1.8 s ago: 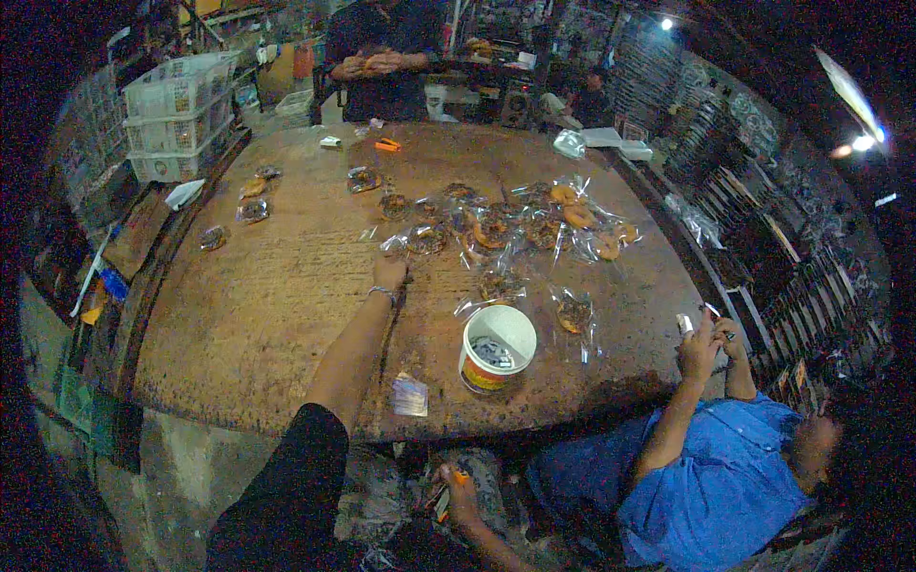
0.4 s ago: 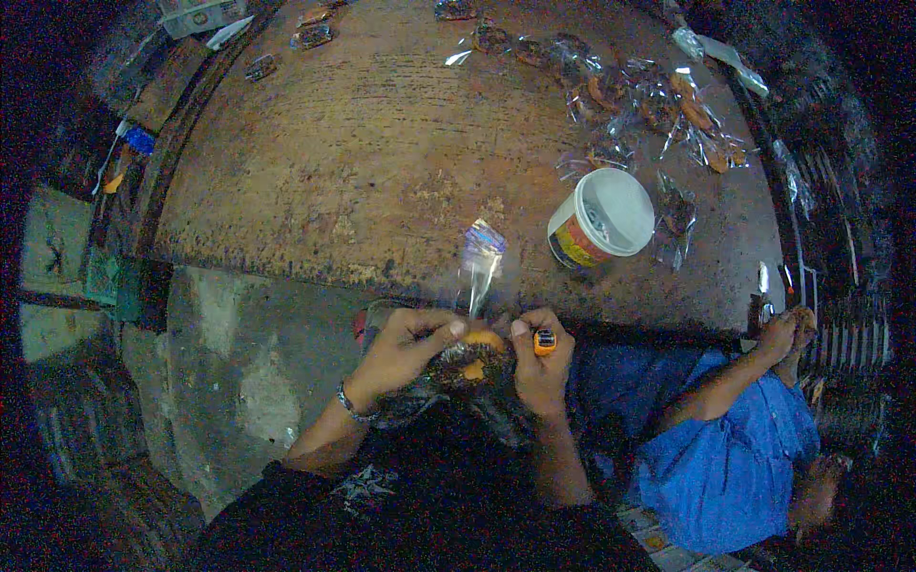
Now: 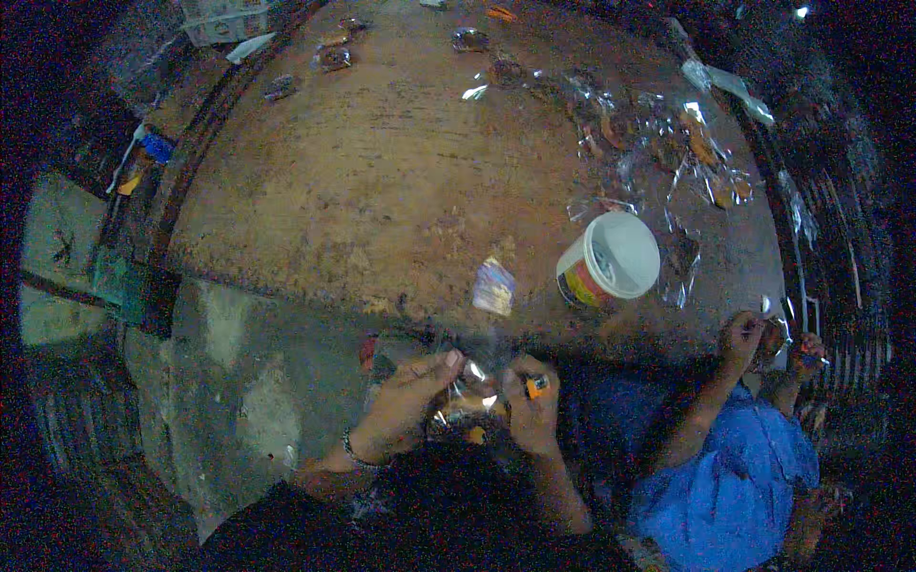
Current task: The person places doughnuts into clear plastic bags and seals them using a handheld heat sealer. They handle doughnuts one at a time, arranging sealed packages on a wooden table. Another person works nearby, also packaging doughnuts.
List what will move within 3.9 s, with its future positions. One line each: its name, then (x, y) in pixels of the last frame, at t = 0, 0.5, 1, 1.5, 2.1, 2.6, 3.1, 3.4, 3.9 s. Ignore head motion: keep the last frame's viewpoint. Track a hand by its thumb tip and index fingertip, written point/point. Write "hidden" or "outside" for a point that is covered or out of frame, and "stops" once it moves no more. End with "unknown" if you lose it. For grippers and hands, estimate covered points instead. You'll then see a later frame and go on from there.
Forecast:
bagged chocolate-topped doughnut: (468, 408) (476, 396) (465, 372) (472, 368) (455, 358) (457, 365) (461, 379) (464, 371) (427, 370)
orange handheld sealer: (537, 388) (531, 417) (561, 394) (557, 385) (516, 309) (509, 285) (507, 357) (527, 349) (531, 357)
small purple paper label: hidden hidden hidden hidden hidden (491, 280) (469, 345) (485, 357) (450, 342)
left hand: (459, 362)/(482, 375) (485, 390)/(479, 395) (482, 389)/(481, 363) (489, 372)/(485, 342) (455, 334)/(453, 327) (453, 335)/(456, 328) (465, 350)/(469, 338) (472, 360)/(467, 349) (426, 344)/(428, 330)
right hand: (488, 374)/(491, 374) (486, 404)/(487, 394) (508, 378)/(521, 364) (506, 368)/(505, 354) (490, 307)/(497, 304) (499, 281)/(507, 272) (485, 348)/(492, 343) (544, 319)/(526, 327) (544, 334)/(532, 346)

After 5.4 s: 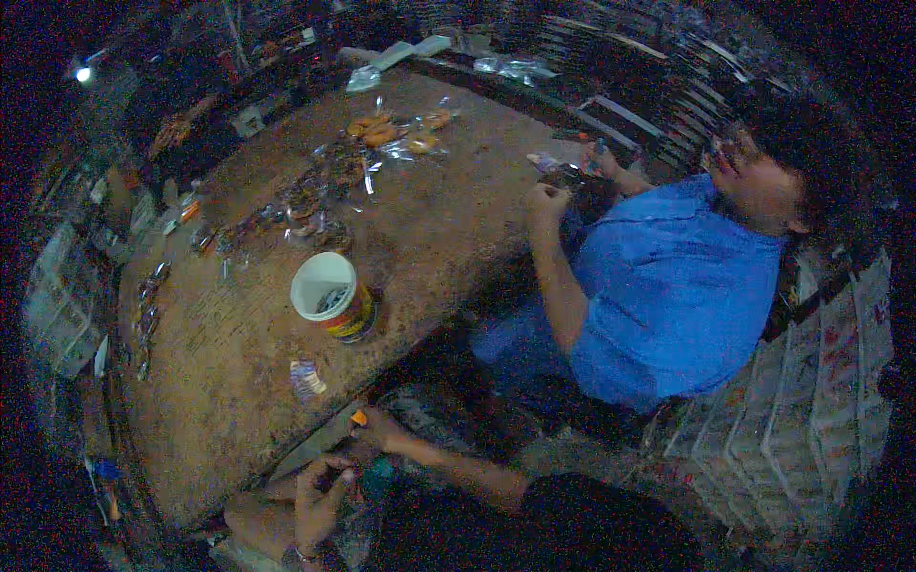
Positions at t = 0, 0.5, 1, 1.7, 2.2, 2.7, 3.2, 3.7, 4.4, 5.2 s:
orange handheld sealer: (359, 419) (370, 413) (373, 422) (378, 435) (371, 428) (364, 427) (359, 412) (362, 455) (336, 431) (367, 414)
bagged chocolate-topped doughnut: hidden hidden hidden (281, 229) (289, 241) (271, 346) (273, 345) (273, 361) (260, 445) (304, 467)
left hand: (344, 473)/(343, 465) (359, 457)/(358, 449) (361, 460)/(362, 449) (327, 413)/(325, 410) (307, 245)/(302, 231) (280, 323)/(265, 303) (278, 335)/(265, 315) (286, 365)/(293, 349) (278, 453)/(264, 423) (313, 448)/(331, 443)
right hand: (347, 432)/(347, 422) (354, 432)/(354, 420) (363, 446)/(363, 439) (366, 446)/(369, 447) (354, 436)/(357, 441) (352, 440)/(355, 439) (343, 430)/(344, 425) (346, 465)/(342, 456) (323, 454)/(320, 438) (347, 423)/(351, 419)

